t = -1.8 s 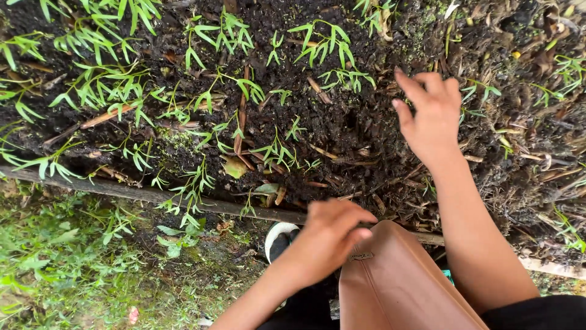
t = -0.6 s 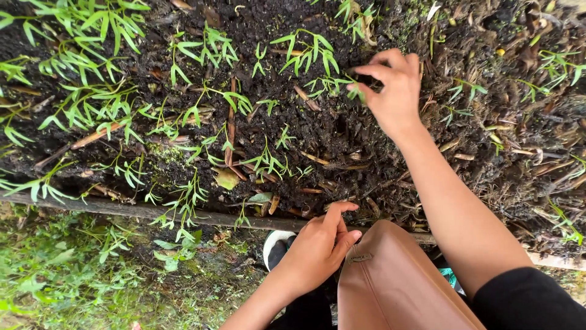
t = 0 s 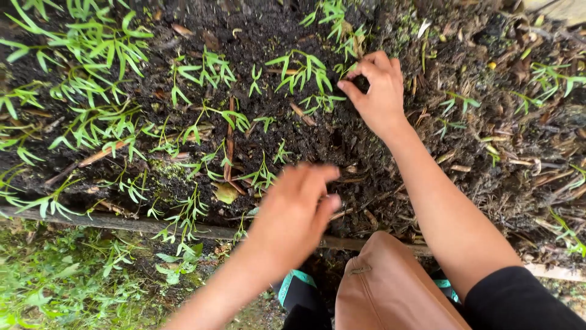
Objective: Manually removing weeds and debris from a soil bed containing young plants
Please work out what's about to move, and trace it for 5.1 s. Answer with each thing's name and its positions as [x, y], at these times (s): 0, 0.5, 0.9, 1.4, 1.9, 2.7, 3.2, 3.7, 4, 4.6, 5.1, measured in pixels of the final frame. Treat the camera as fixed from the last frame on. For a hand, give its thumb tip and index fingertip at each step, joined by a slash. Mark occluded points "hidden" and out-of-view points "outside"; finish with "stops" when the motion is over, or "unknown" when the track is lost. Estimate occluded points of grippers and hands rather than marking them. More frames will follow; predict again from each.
left hand: [336, 200]/[337, 174] [322, 80]/[345, 49] [329, 67]/[335, 67] [316, 67]/[322, 68] [315, 72]/[318, 69] [312, 72]/[316, 70] [322, 95]/[324, 55] [348, 267]/[355, 267] [355, 276]/[361, 273] [140, 156]/[136, 142] [69, 131]/[74, 111]
right hand: [340, 83]/[353, 79] [343, 83]/[349, 77] [357, 88]/[360, 74] [342, 89]/[331, 83] [340, 90]/[330, 84] [328, 93]/[332, 71] [358, 110]/[368, 83] [373, 113]/[366, 92] [374, 104]/[364, 86] [367, 97]/[362, 79] [366, 101]/[360, 91]

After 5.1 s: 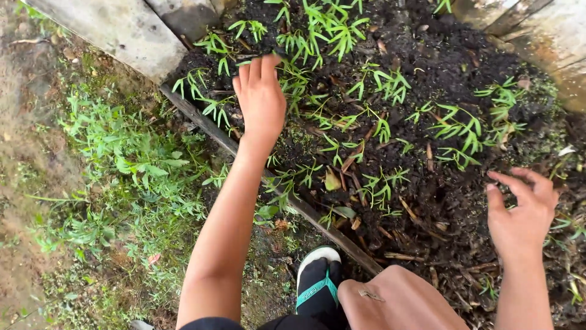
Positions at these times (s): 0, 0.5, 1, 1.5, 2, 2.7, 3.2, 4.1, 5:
green seedling with white roots: hidden [296, 47] [302, 48] [298, 52] [306, 46] [441, 27] [435, 51] [429, 82] hidden
left hand: [265, 74]/[279, 63] [282, 74]/[285, 77] [298, 67]/[301, 62] [277, 76]/[281, 79] [293, 63]/[300, 50] [424, 17]/[423, 33] [417, 46]/[418, 51] [402, 83]/[414, 80] [409, 89]/[415, 89]
right hand: [493, 186]/[494, 175] [490, 190]/[491, 183] [485, 189]/[491, 179] [486, 189]/[493, 180] [489, 188]/[498, 177] [456, 91]/[442, 75] [424, 93]/[434, 87] [416, 104]/[423, 104] [412, 105]/[423, 90]

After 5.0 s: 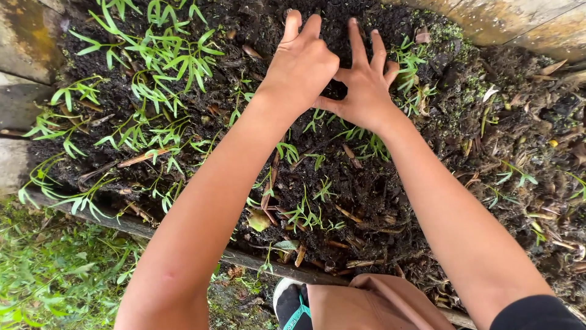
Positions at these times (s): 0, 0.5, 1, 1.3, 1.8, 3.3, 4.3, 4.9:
left hand: [304, 81]/[310, 79] [307, 97]/[308, 83] [309, 83]/[316, 82] [308, 85]/[314, 79] [304, 74]/[305, 31] [116, 164]/[92, 149] [137, 125]/[162, 121] [169, 120]/[171, 113]
right hand: [311, 102]/[318, 78] [312, 107]/[325, 76] [336, 94]/[349, 45] [327, 91]/[333, 56] [337, 87]/[349, 61] [325, 43]/[303, 37] [269, 42]/[251, 38] [289, 43]/[274, 34]

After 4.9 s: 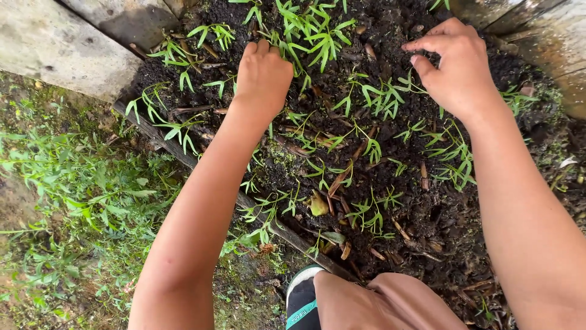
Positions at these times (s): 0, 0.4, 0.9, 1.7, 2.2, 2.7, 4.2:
left hand: [268, 89]/[272, 84] [265, 81]/[270, 84] [269, 101]/[251, 77] [278, 104]/[271, 77] [266, 98]/[275, 65] [273, 101]/[279, 73] [210, 98]/[211, 82]
right hand: [416, 58]/[406, 46] [422, 61]/[415, 48] [335, 82]/[329, 67] [293, 98]/[287, 86] [300, 87]/[284, 84] [293, 98]/[291, 85] [294, 77]/[282, 68]

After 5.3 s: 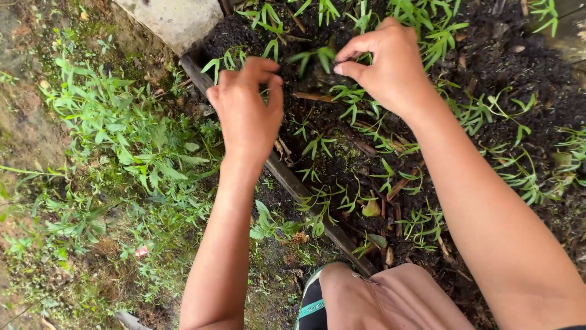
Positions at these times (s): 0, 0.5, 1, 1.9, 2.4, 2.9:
dark clump of plant debris: [321, 76] [361, 45] outside hidden hidden hidden
left hand: [272, 78]/[275, 65] [282, 69]/[279, 61] [313, 76]/[307, 70] [329, 89]/[327, 86] [339, 97]/[338, 86] [364, 112]/[372, 105]
right hand: [335, 69]/[336, 57] [393, 28]/[388, 13] outside [485, 87]/[494, 78] [517, 96]/[499, 87] [526, 98]/[508, 88]

